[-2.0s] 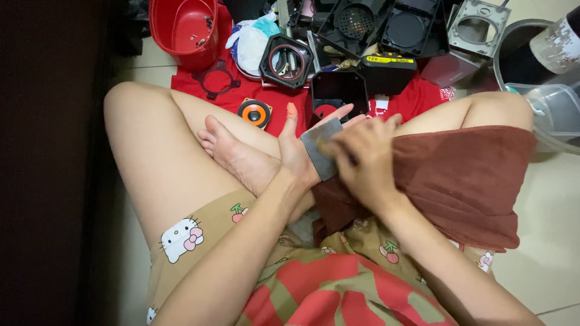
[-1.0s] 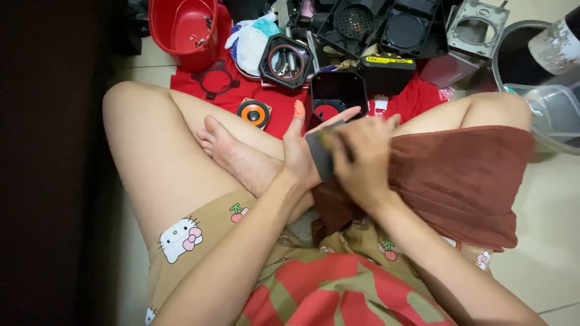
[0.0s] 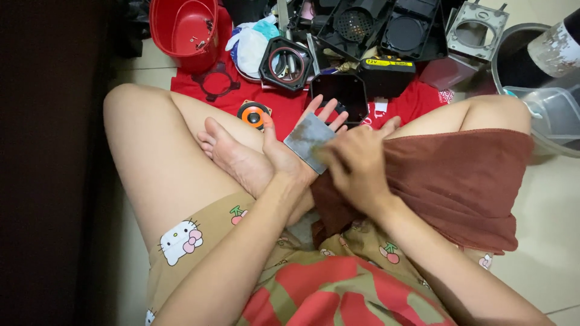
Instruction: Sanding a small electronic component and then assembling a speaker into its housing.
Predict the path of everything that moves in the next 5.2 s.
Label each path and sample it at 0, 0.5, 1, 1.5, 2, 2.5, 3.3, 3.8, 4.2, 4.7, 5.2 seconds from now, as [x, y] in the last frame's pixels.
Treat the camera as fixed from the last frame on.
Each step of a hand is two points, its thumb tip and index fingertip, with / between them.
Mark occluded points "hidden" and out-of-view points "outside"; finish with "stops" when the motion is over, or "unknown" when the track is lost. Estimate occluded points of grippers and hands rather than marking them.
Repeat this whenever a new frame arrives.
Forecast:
gray square plate: [310, 142] [308, 141] [304, 138] [311, 137] [330, 140] [337, 145] [326, 144] [326, 145] [327, 148] [327, 145] [301, 135]
small folded sandpaper piece: [321, 154] [333, 149] [313, 158] [309, 159] [315, 136] [341, 125] [363, 110] [355, 123] [350, 148] [349, 127] [303, 161]
left hand: [261, 114]/[318, 95] [255, 117]/[312, 97] [247, 122]/[300, 109] [261, 112]/[310, 117] [296, 108]/[341, 121] [366, 176]/[353, 115] [289, 101]/[344, 102] [292, 100]/[344, 103] [294, 102]/[350, 106] [292, 105]/[342, 105] [258, 107]/[310, 103]
right hand: [321, 148]/[322, 148] [334, 144]/[336, 145] [323, 147]/[322, 150] [309, 151]/[315, 150] [310, 123]/[317, 126] [345, 119]/[351, 115] [361, 111]/[367, 107] [354, 126]/[358, 121] [348, 152]/[353, 145] [347, 130]/[351, 129] [296, 158]/[307, 149]

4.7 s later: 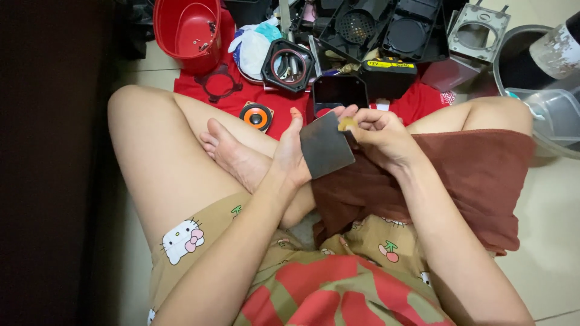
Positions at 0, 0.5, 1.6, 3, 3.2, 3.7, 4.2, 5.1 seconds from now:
gray square plate: [326, 145] [301, 136] [314, 147] [319, 152] [317, 154] [318, 152] [318, 152] [312, 147]
small folded sandpaper piece: [347, 127] [302, 161] [317, 136] [320, 137] [312, 146] [313, 144] [327, 136] [325, 134]
left hand: [290, 106]/[340, 106] [258, 108]/[309, 104] [284, 107]/[327, 117] [291, 100]/[338, 123] [288, 103]/[335, 123] [292, 97]/[339, 121] [288, 102]/[342, 122] [270, 104]/[333, 110]
right hand: [345, 130]/[350, 129] [295, 159]/[306, 149] [315, 129]/[328, 136] [320, 128]/[332, 131] [309, 141]/[320, 141] [309, 136]/[324, 140] [326, 126]/[338, 134] [322, 126]/[336, 133]

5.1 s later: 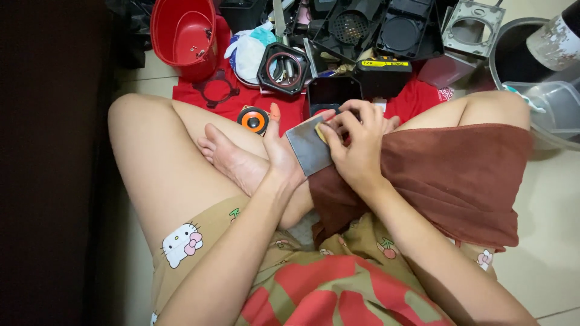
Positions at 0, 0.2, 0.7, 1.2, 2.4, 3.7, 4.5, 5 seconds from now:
small folded sandpaper piece: [323, 133] [306, 154] [314, 142] [316, 137] [317, 139] [318, 134] [312, 141] [309, 144]
left hand: [267, 105]/[331, 108] [268, 105]/[325, 110] [272, 106]/[323, 112] [273, 104]/[324, 109] [272, 106]/[327, 111] [275, 104]/[328, 113] [292, 103]/[333, 124] [290, 105]/[332, 123]
right hand: [319, 125]/[333, 132] [301, 146]/[315, 147] [310, 135]/[325, 138] [313, 130]/[327, 135] [314, 131]/[329, 136] [320, 127]/[330, 130] [313, 133]/[323, 135] [311, 137]/[319, 139]

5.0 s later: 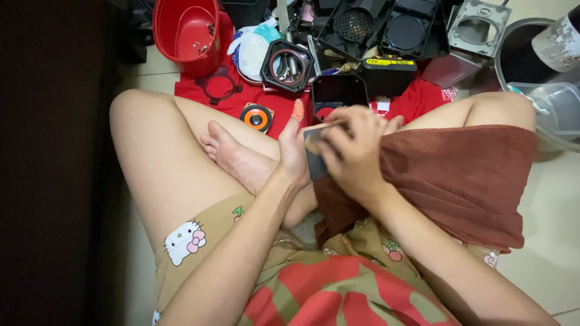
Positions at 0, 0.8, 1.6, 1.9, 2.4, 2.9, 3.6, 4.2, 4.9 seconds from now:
gray square plate: [318, 153] [315, 142] [355, 158] [351, 163] [344, 159] [330, 158] [333, 163] [329, 147] [315, 142]
small folded sandpaper piece: [314, 145] [474, 88] [428, 169] [479, 142] [425, 104] [336, 152] [332, 157] [321, 163] [328, 160]
brown towel: [450, 185] [450, 185] [444, 208] [437, 194] [452, 181] stops
left hand: [295, 105]/[336, 125] [270, 101]/[334, 106] [336, 99]/[398, 129] [332, 106]/[390, 136] [303, 114]/[363, 126] [303, 111]/[354, 121] [308, 113]/[358, 130] [290, 108]/[354, 113] [269, 112]/[327, 102]
right hand: [316, 138]/[324, 140] [475, 85]/[490, 82] [428, 180]/[430, 173] [466, 135]/[468, 130] [420, 89]/[426, 94] [329, 145]/[340, 144] [323, 150]/[336, 147] [317, 159]/[326, 160] [321, 154]/[327, 154]

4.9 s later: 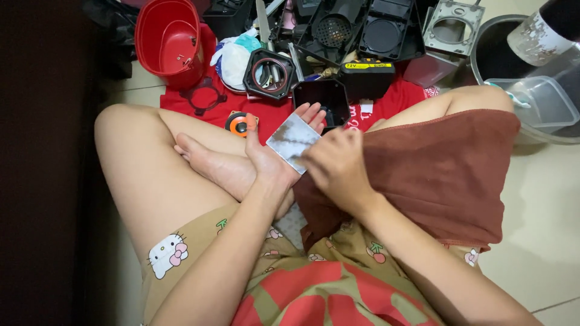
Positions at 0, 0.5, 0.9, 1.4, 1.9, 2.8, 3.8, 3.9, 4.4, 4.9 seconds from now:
small folded sandpaper piece: [304, 160] [313, 150] [293, 166] [311, 145] [303, 149] [299, 147] [309, 143] [319, 131] [312, 146] [321, 130]
left hand: [245, 116]/[305, 104] [234, 122]/[286, 107] [231, 122]/[284, 108] [255, 115]/[315, 113] [260, 112]/[315, 111] [264, 111]/[326, 109] [250, 113]/[310, 99] [250, 115]/[310, 98] stops
right hand: [298, 155]/[304, 155] [304, 147]/[310, 148] [290, 165]/[295, 164] [306, 141]/[316, 143] [297, 144]/[308, 144] [298, 143]/[298, 138] [309, 143]/[308, 140] [316, 130]/[316, 127] [305, 142]/[307, 142] [312, 127]/[317, 125]

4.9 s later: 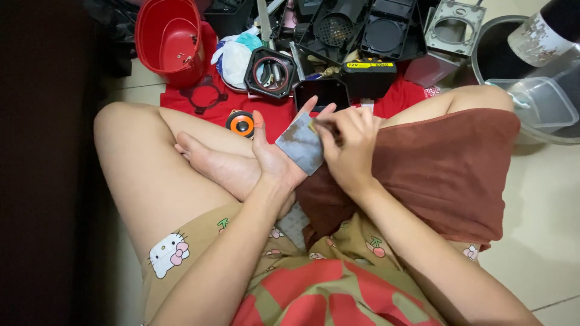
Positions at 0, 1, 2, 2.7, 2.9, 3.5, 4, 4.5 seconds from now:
gray square plate: [302, 143] [305, 154] [328, 129] [310, 152] [305, 143] [304, 139] [306, 143] [300, 136]
small folded sandpaper piece: [323, 128] [302, 138] [357, 118] [324, 128] [315, 142] [311, 146] [331, 134] [301, 162]
left hand: [255, 114]/[312, 97] [271, 106]/[332, 106] [270, 97]/[311, 109] [277, 112]/[326, 116] [273, 110]/[324, 109] [269, 109]/[325, 108] [256, 113]/[308, 107] [253, 111]/[304, 105]
right hand: [314, 124]/[319, 123] [298, 131]/[297, 130] [351, 116]/[364, 105] [327, 125]/[329, 129] [300, 150]/[301, 151] [305, 148]/[310, 154] [331, 132]/[339, 138] [306, 162]/[308, 164]

